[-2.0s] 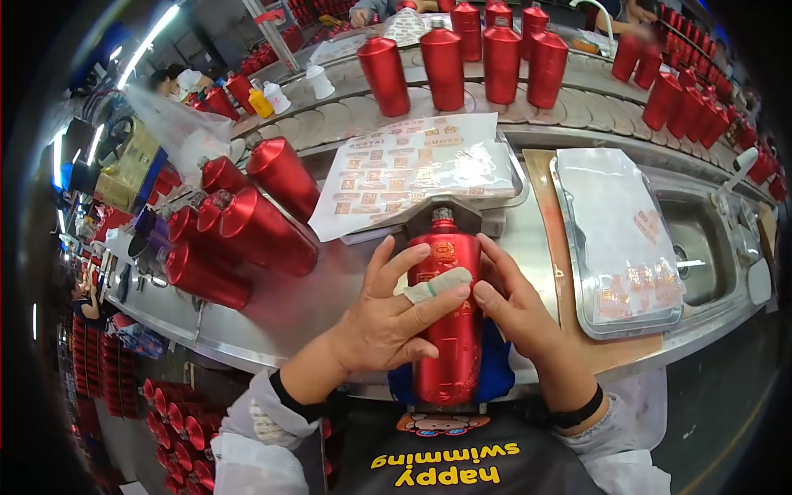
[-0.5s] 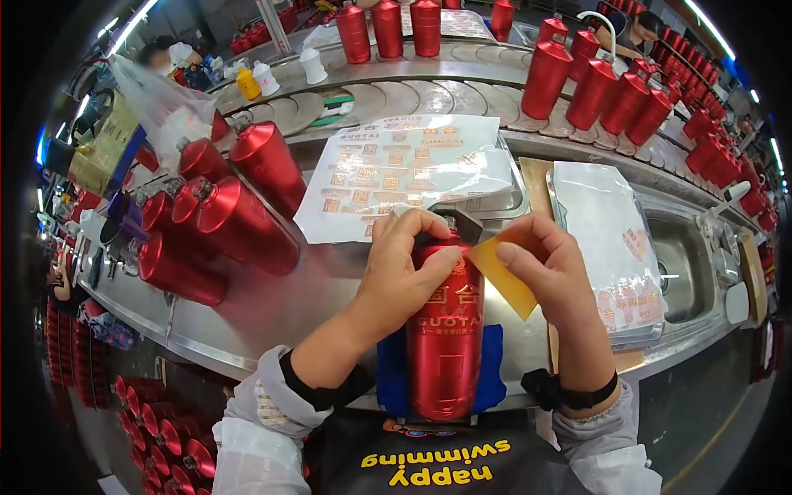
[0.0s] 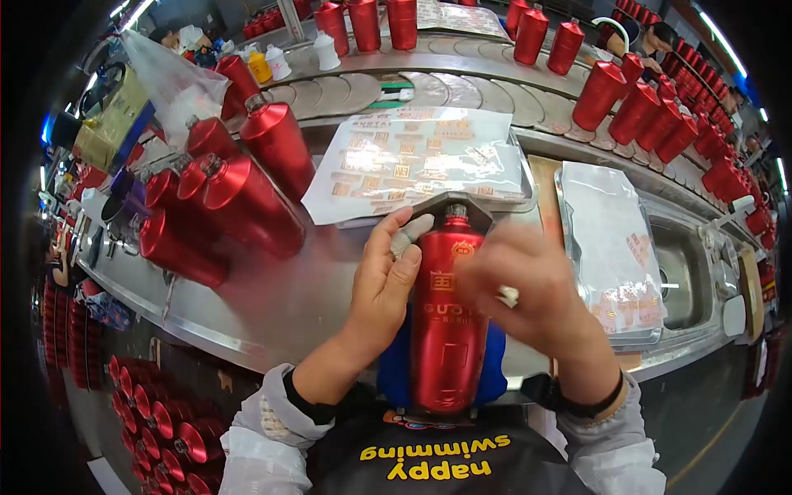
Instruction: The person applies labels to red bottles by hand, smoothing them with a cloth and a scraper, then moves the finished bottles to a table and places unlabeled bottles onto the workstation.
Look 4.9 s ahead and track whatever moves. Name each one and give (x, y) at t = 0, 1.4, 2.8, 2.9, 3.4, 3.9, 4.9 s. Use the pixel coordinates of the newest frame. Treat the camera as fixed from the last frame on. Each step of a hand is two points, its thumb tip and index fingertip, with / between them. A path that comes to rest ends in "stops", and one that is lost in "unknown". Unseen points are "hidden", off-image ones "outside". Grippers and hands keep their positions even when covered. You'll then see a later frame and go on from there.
red bottle with gold lettering: (449, 316) (451, 320) (447, 306) (447, 304) (450, 300) (443, 296) (436, 318)
small clear label with gold square print: hidden hidden hidden hidden hidden (504, 179) (479, 217)
left hand: (412, 252)/(408, 213) (445, 401)/(412, 321) (443, 401)/(463, 364) (440, 400)/(462, 364) (436, 395)/(456, 371) (430, 388)/(449, 363) (434, 298)/(430, 260)
right hand: (470, 310)/(471, 301) (485, 322)/(491, 312) (479, 148)/(445, 148) (480, 155)/(449, 156) (524, 207)/(498, 198) (524, 167)/(520, 163) (505, 210)/(507, 215)

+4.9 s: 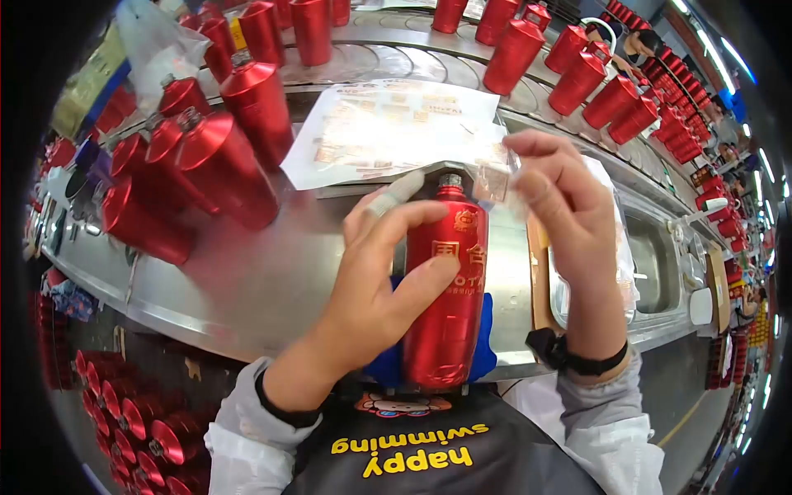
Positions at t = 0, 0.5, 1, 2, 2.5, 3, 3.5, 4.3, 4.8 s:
red bottle with gold lettering: (445, 287) (445, 287) (459, 293) stops
small clear label with gold square print: (493, 183) (549, 201) (570, 209) (454, 325) (449, 321) stops
left hand: (445, 266)/(438, 226) (520, 292)/(518, 277) (440, 301)/(415, 241) (452, 343)/(405, 264) (462, 316)/(409, 243) (457, 320)/(407, 250) (463, 317)/(407, 243) (460, 324)/(406, 245) (462, 316)/(407, 242)
right hand: (522, 178)/(519, 184) (555, 285)/(563, 274) (574, 204)/(580, 205) (471, 331)/(484, 326) (486, 318)/(487, 316) (478, 333)/(488, 319) (465, 346)/(486, 319) stops

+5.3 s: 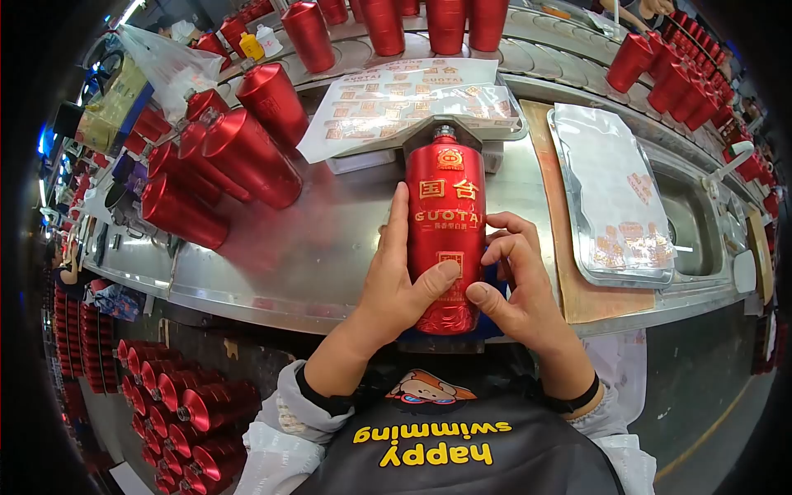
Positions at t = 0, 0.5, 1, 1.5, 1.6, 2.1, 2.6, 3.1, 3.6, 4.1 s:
red bottle with gold lettering: (445, 233) (444, 232) (445, 233) (444, 234) (445, 234) (442, 232) (443, 237) (441, 214) (443, 234) (446, 234)
yellow plastic scraper: hidden hidden (502, 287) (506, 282) (479, 305) (516, 287) (496, 287) (505, 283) (514, 280) (505, 301)
left hand: (449, 258)/(400, 191) (442, 263)/(402, 193) (446, 267)/(399, 200) (436, 262)/(401, 200) (429, 258)/(399, 200) (449, 333)/(464, 276) (435, 343)/(428, 287) (414, 331)/(402, 286) (441, 319)/(467, 271) (421, 348)/(438, 306)
right hand: (465, 292)/(488, 260) (495, 270)/(510, 235) (506, 269)/(513, 251) (495, 275)/(504, 257) (490, 281)/(499, 264) (515, 278)/(521, 263) (495, 265)/(501, 259) (439, 245)/(449, 241) (521, 260)/(522, 255) (512, 287)/(512, 277)

